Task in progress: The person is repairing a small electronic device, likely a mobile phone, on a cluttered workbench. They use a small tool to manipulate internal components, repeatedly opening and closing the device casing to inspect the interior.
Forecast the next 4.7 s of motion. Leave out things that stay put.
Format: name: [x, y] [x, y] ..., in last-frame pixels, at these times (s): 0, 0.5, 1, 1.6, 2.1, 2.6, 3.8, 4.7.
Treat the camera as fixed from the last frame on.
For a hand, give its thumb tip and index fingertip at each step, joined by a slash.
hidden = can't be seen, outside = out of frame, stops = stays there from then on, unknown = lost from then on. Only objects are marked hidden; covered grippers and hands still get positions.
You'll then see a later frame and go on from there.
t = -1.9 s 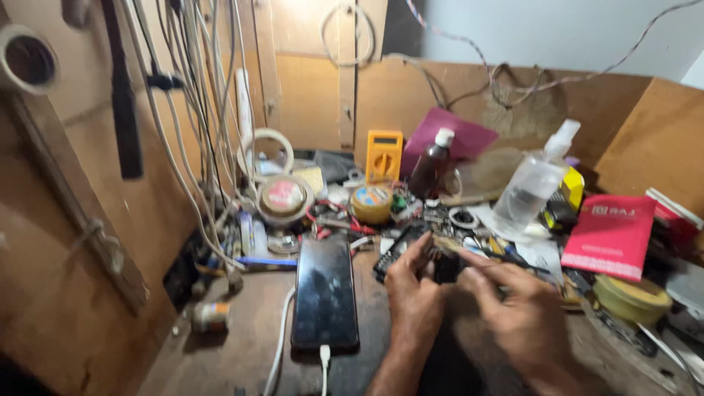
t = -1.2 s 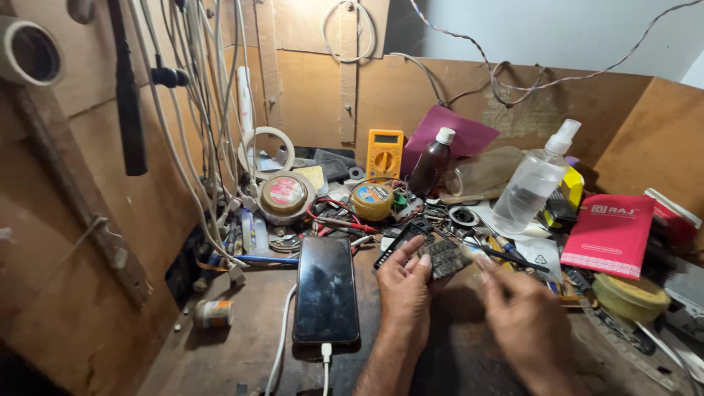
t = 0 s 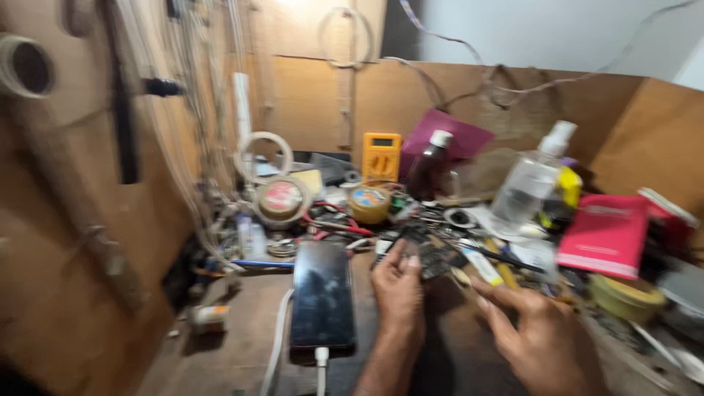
black phone keypad: [431, 262] [412, 265] [421, 265] [423, 267] [424, 261] [423, 261] [431, 273] [437, 278]
small cleaning brush: [469, 283] [428, 270] [431, 249] [438, 266] [460, 296] [449, 267] stops
right hand: [471, 299]/[470, 276] [442, 299]/[429, 261] [438, 276]/[433, 254] [445, 287]/[441, 262] [474, 322]/[471, 292] [458, 293]/[452, 263] [454, 281]/[450, 254] [462, 286]/[461, 260]

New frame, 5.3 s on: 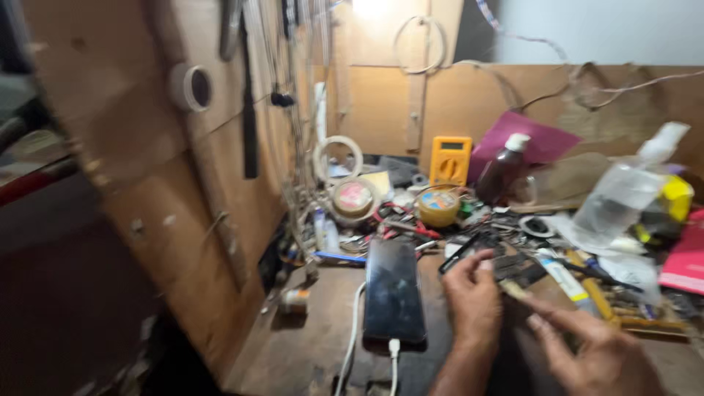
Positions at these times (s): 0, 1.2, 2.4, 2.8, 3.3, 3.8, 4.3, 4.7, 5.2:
black phone keypad: [500, 270] [504, 262] [516, 242] [523, 264] [531, 292] [540, 322] [542, 313] [543, 306] [545, 296]
small cleaning brush: [521, 296] [561, 267] [566, 276] [572, 276] [588, 281] [598, 279] [596, 285] [596, 271] [594, 278]
left hand: [488, 258]/[496, 249] [482, 252]/[491, 247] [501, 249]/[497, 234] [502, 304]/[479, 280] [549, 295]/[526, 245] [521, 322]/[509, 300] [553, 309]/[552, 291] [506, 301]/[508, 283] [537, 301]/[545, 270]
right hand: [530, 320]/[520, 287] [560, 288]/[562, 268] [552, 286]/[558, 281] [554, 284]/[559, 281] [572, 284]/[573, 281] [574, 287]/[574, 284] [568, 283]/[571, 283] stops

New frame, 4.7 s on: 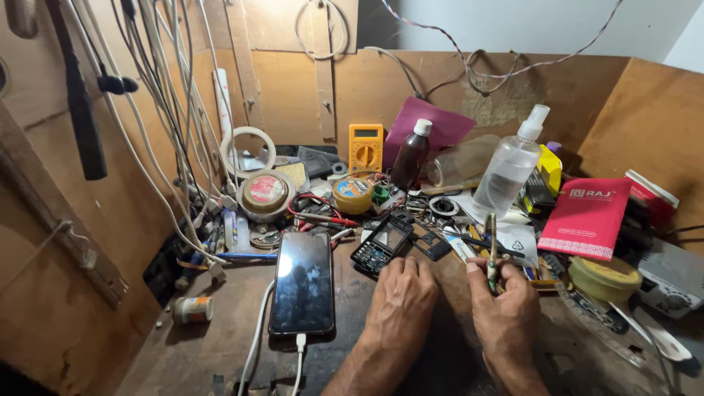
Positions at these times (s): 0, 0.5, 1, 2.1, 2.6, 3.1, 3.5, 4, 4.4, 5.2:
black phone keypad: [442, 298] [442, 289] [439, 281] [436, 246] [425, 265] [416, 273] [402, 268] stops
small cleaning brush: [492, 257] [490, 265] [495, 260] [500, 268] [496, 265] [459, 264] [444, 267] [455, 268] [450, 263] [411, 256]
left hand: [417, 296]/[418, 278] [435, 295]/[440, 264] [443, 297]/[415, 275] [436, 251]/[436, 246] [412, 268]/[409, 253] [406, 266]/[404, 257] [391, 266]/[390, 254] [394, 269]/[394, 255] [393, 265]/[401, 269] [391, 265]/[402, 263]
right hand: [473, 269]/[476, 269] [471, 268]/[471, 268] [475, 270]/[476, 269] [475, 273]/[477, 269] [473, 276]/[479, 277] [468, 279]/[476, 256] [443, 281]/[453, 280] [461, 282]/[477, 271] [461, 254]/[460, 258] [416, 273]/[408, 252]

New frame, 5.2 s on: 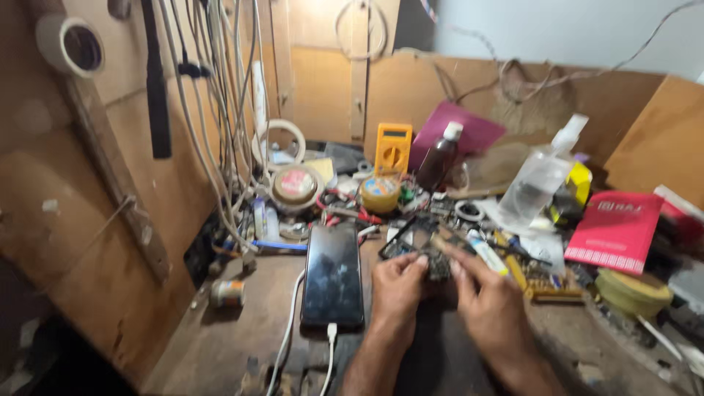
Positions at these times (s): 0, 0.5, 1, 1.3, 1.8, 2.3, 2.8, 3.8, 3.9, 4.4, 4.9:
small cleaning brush: [449, 250] [452, 250] [469, 250] [462, 244] [456, 274] [444, 252] [464, 273] [454, 242] [461, 245] [461, 245] [471, 251]
right hand: [453, 268]/[445, 246] [455, 270]/[450, 251] [470, 266]/[472, 249] [467, 266]/[467, 245] [468, 300]/[464, 271] [451, 278]/[447, 251] [472, 289]/[469, 265] [458, 253]/[454, 234] [466, 267]/[462, 244] [470, 267]/[470, 251] [478, 268]/[479, 252]

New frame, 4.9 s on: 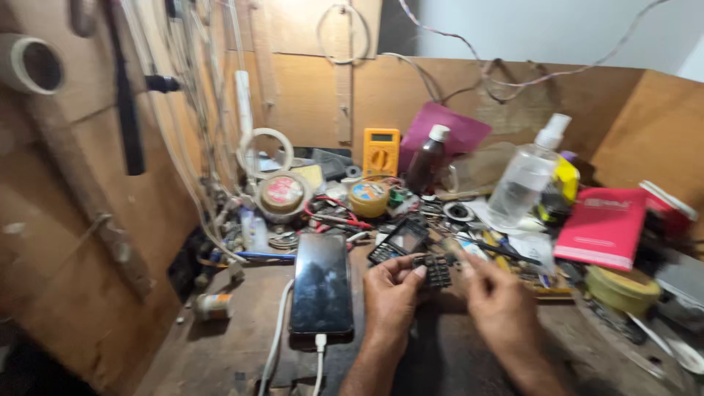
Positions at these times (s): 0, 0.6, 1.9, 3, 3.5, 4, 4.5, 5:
black phone keypad: [435, 273] [431, 275] [428, 272] [427, 263] [431, 270] [423, 274] stops
small cleaning brush: [460, 254] [435, 264] [437, 257] [448, 265] [471, 293] [434, 269] [423, 263] [428, 278]
left hand: [424, 265]/[426, 256] [428, 276]/[433, 261] [426, 272]/[425, 258] [417, 262]/[420, 255] [411, 254]/[424, 258] [407, 261]/[418, 257] [409, 262]/[423, 262] [405, 258]/[416, 256]
right hand: [466, 271]/[468, 255] [443, 282]/[436, 261] [443, 281]/[438, 255] [456, 282]/[458, 251] [466, 305]/[465, 280] [447, 295]/[436, 263] [433, 292]/[429, 264] [442, 308]/[434, 276]

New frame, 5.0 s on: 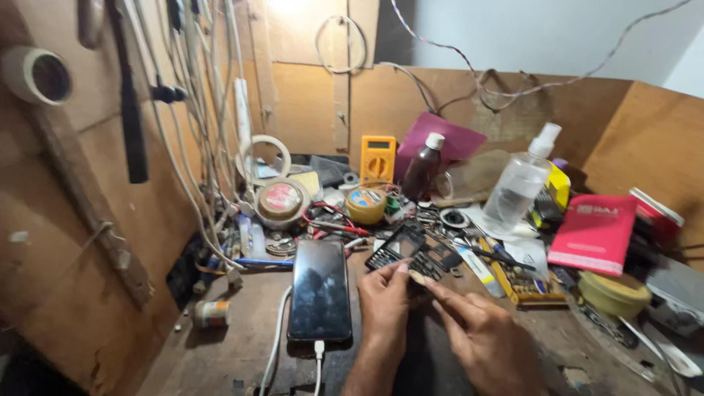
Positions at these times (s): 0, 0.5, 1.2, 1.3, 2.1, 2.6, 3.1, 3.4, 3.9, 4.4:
black phone keypad: [418, 279] [412, 265] [426, 272] [421, 278] [417, 277] [420, 271] [417, 268] [417, 272] [419, 277] [420, 278]
small cleaning brush: [425, 283] [462, 275] [454, 264] [427, 278] [423, 270] [456, 280] [454, 293] [429, 266] [447, 285] [435, 312]
left hand: [402, 263]/[412, 261] [394, 260]/[405, 259] [420, 267]/[415, 261] [415, 268]/[422, 260] [412, 267]/[424, 266] [406, 270]/[422, 266] [406, 266]/[422, 263] [410, 268]/[424, 265] [402, 263]/[424, 268] [400, 261]/[418, 263]
right hand: [438, 311]/[431, 280] [471, 297]/[477, 275] [464, 285]/[460, 260] [434, 310]/[432, 281] [432, 296]/[423, 263] [470, 303]/[457, 278] [471, 324]/[463, 295] [435, 294]/[431, 264] [461, 313]/[453, 283] [437, 326]/[431, 298]

